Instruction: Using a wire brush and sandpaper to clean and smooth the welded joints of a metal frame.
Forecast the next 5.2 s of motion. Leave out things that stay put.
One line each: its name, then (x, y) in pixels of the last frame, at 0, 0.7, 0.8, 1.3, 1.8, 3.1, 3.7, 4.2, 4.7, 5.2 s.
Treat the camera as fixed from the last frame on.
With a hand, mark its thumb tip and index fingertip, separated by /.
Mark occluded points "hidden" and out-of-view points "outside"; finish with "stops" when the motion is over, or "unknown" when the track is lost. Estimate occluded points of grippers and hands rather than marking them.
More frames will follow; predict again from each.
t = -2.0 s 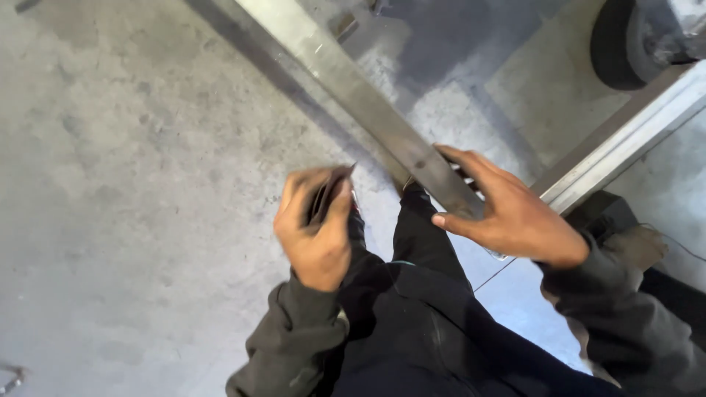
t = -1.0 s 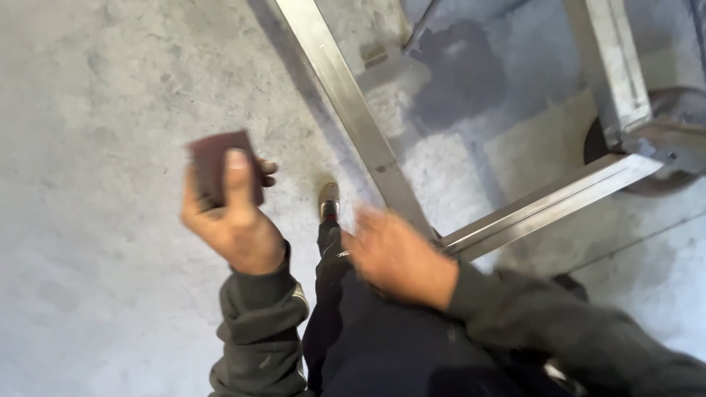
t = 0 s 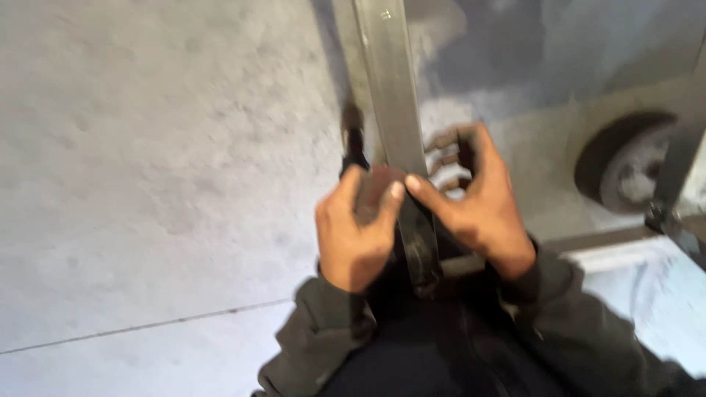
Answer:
folded brown sandpaper: (381, 190) (390, 211) (386, 192) (388, 184) (390, 188) (414, 215) (512, 212) (524, 234) (537, 258) (551, 285)
red-handled wire brush: hidden hidden hidden hidden hidden hidden hidden outside outside (642, 353)
left hand: (400, 188)/(381, 200) (397, 212)/(397, 212) (388, 195)/(388, 193) (391, 187)/(393, 182) (394, 191)/(390, 186) (429, 223)/(423, 210) outside outside unknown
right hand: (404, 178)/(438, 146) (415, 211)/(440, 182) (408, 191)/(436, 156) (405, 185)/(434, 150) (406, 188)/(436, 166) (436, 217)/(464, 178) (534, 213)/(523, 198) unknown

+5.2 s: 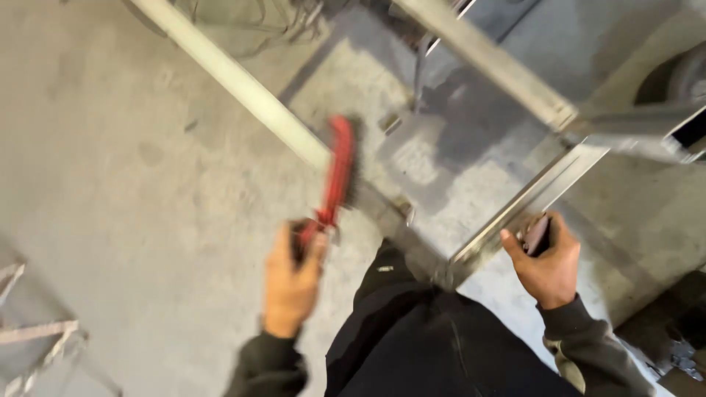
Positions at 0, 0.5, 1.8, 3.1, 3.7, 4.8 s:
folded brown sandpaper: (536, 234) (516, 312) (524, 272) (528, 265) (547, 297) (373, 161)
red-handled wire brush: (334, 187) (328, 213) (359, 230) (358, 213) (225, 236) (395, 222)
left hand: (318, 235)/(312, 222) (330, 246)/(325, 236) (338, 260)/(335, 247) (331, 254)/(325, 245) (221, 265)/(211, 267) (308, 155)/(328, 161)
right hand: (504, 235)/(527, 238) (486, 311)/(502, 309) (520, 269)/(516, 260) (519, 270)/(512, 256) (543, 308)/(537, 293) (383, 156)/(401, 150)

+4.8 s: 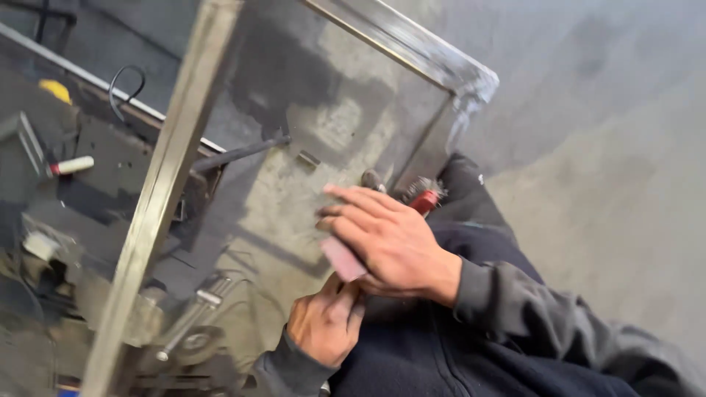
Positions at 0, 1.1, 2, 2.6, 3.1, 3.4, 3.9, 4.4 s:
folded brown sandpaper: (343, 258) (370, 139) (348, 250) (360, 233) (376, 194) (347, 223) (439, 58) (461, 30)
red-handled wire brush: (419, 206) (429, 135) (373, 239) (397, 213) (418, 176) (391, 197) (489, 61) (504, 31)
left hand: (357, 306)/(359, 280) (362, 264)/(361, 245) (296, 342)/(296, 326) (329, 322)/(324, 296) (344, 298)/(340, 281) (336, 305)/(325, 293) (424, 200)/(413, 185) (447, 174)/(439, 166)
right hand: (335, 246)/(321, 224) (371, 159)/(384, 146) (350, 247)/(356, 224) (356, 218)/(370, 210) (373, 187)/(385, 184) (359, 227)/(372, 212) (435, 62)/(457, 54) (457, 27)/(471, 8)

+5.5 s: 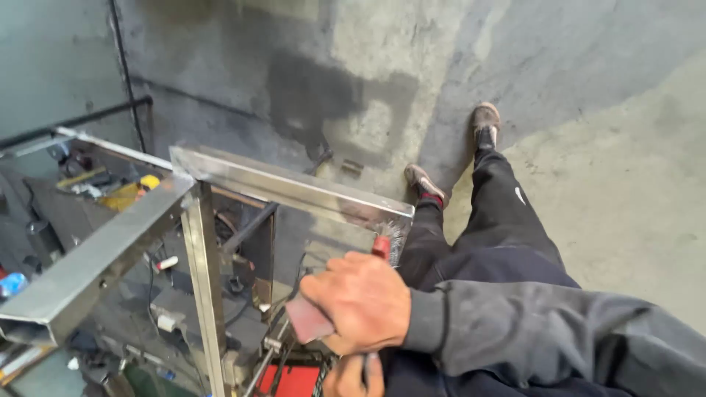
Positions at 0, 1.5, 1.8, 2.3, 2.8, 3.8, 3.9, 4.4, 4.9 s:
folded brown sandpaper: (308, 318) (225, 265) (265, 271) (325, 279) (408, 324) (251, 209) (262, 127) (313, 203) (366, 223)
red-handled wire brush: (381, 248) (202, 235) (193, 232) (252, 243) (314, 278) (245, 320) outside outside (164, 372)
left hand: (370, 342)/(364, 336) (358, 272)/(350, 255) (349, 263)/(330, 254) (402, 255)/(372, 252) (455, 283)/(443, 281) (339, 312)/(310, 319) (382, 364)/(351, 367) (249, 390)/(245, 385) (194, 344)/(177, 359)
right hand: (323, 311)/(318, 284) (235, 287)/(252, 272) (268, 282)/(258, 274) (335, 283)/(299, 282) (403, 302)/(375, 305) (255, 198)/(236, 192) (291, 134)/(268, 129) (324, 216)/(308, 195) (370, 230)/(350, 203)

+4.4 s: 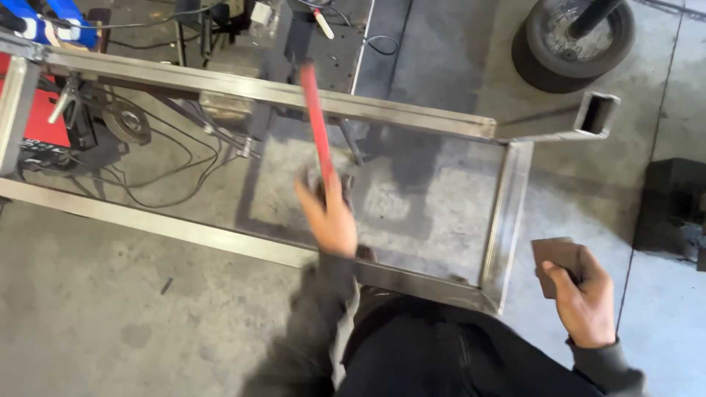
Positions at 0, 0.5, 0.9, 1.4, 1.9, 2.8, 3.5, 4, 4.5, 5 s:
folded brown sandpaper: (556, 265) (531, 296) hidden hidden hidden hidden hidden hidden hidden (520, 259)
red-handled wire brush: (320, 135) (216, 16) (241, 29) stops
left hand: (336, 186)/(315, 170) (239, 51)/(221, 27) (313, 101)/(303, 86) (372, 229)/(372, 221) (371, 225)/(370, 218) (371, 235)/(368, 231) (370, 225)/(368, 219) (532, 221)/(532, 210) (606, 237)/(595, 189) (613, 178)/(616, 133)
right hand: (553, 275)/(554, 258) (523, 299)/(548, 286) (515, 196)/(548, 164) (486, 219)/(533, 197) (488, 157)/(533, 144) (492, 231)/(535, 203) (496, 194)/(533, 169) (489, 267)/(531, 234) (529, 258)/(492, 236) (554, 241)/(503, 228)

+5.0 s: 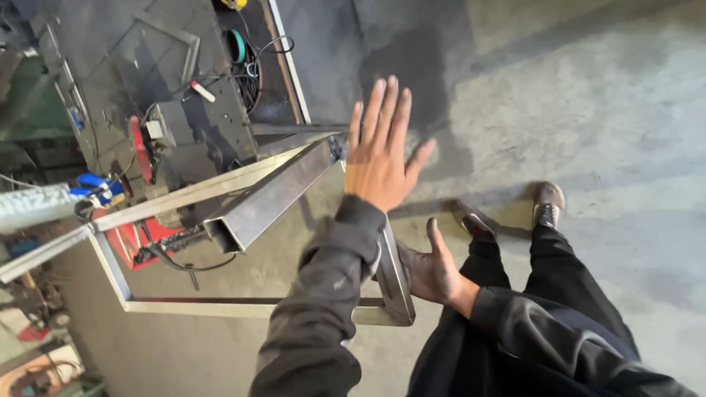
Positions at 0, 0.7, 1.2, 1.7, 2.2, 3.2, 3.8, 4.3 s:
folded brown sandpaper: (399, 262) (402, 226) hidden hidden hidden hidden hidden hidden
left hand: (434, 151)/(405, 101) (384, 207)/(372, 173) (361, 239)/(350, 220) (359, 218)/(368, 206) (367, 227)/(369, 221) (362, 217)/(370, 206) (361, 220)/(369, 209) (361, 214)/(376, 205)
right hand: (439, 222)/(378, 234) (427, 196)/(402, 161) (344, 87)/(337, 61) (338, 131)/(346, 94) (317, 66)/(324, 46) (329, 105)/(337, 62) (332, 116)/(334, 57) (333, 105)/(341, 57)

